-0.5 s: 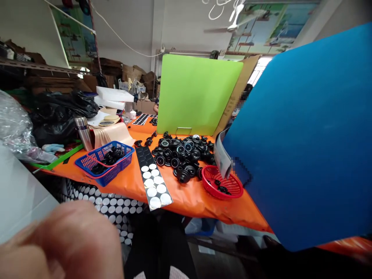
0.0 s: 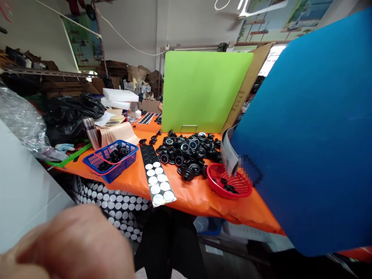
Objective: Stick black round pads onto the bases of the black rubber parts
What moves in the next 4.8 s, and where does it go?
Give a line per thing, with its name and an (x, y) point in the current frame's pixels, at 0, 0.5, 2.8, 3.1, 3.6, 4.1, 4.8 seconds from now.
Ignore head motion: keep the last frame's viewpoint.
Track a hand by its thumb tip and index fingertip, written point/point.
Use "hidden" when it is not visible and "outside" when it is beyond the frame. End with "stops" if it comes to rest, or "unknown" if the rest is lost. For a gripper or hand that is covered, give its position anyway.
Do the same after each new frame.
black strip of round pads: (156, 175) (152, 174) (156, 191) (159, 191) (155, 201) (158, 202) (154, 193)
curved white sheet: (229, 153) (229, 153) (238, 154) (229, 153) stops

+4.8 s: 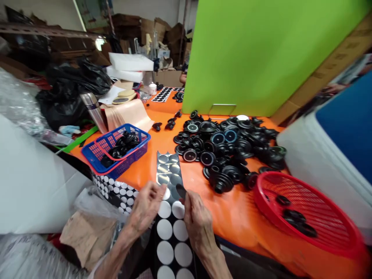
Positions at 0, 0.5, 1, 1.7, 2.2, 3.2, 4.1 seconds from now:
black strip of round pads: (172, 217) (180, 235) (180, 235) (180, 235) (180, 235) (180, 235) (169, 221)
black round pad: (181, 191) (203, 201) (204, 227) (201, 214) (199, 213) (192, 211) hidden
black rubber part: hidden hidden (197, 168) (195, 212) (197, 212) (191, 211) hidden
left hand: (169, 191)/(162, 195) (186, 161)/(185, 154) (192, 172)/(192, 171) (197, 219)/(195, 196) (198, 222)/(197, 198) (192, 212)/(189, 198) (140, 173)/(138, 167)
right hand: (190, 199)/(183, 194) (210, 199)/(207, 205) (214, 231)/(209, 226) (214, 215)/(211, 221) (210, 215)/(206, 220) (200, 215)/(198, 216) (179, 194)/(179, 200)

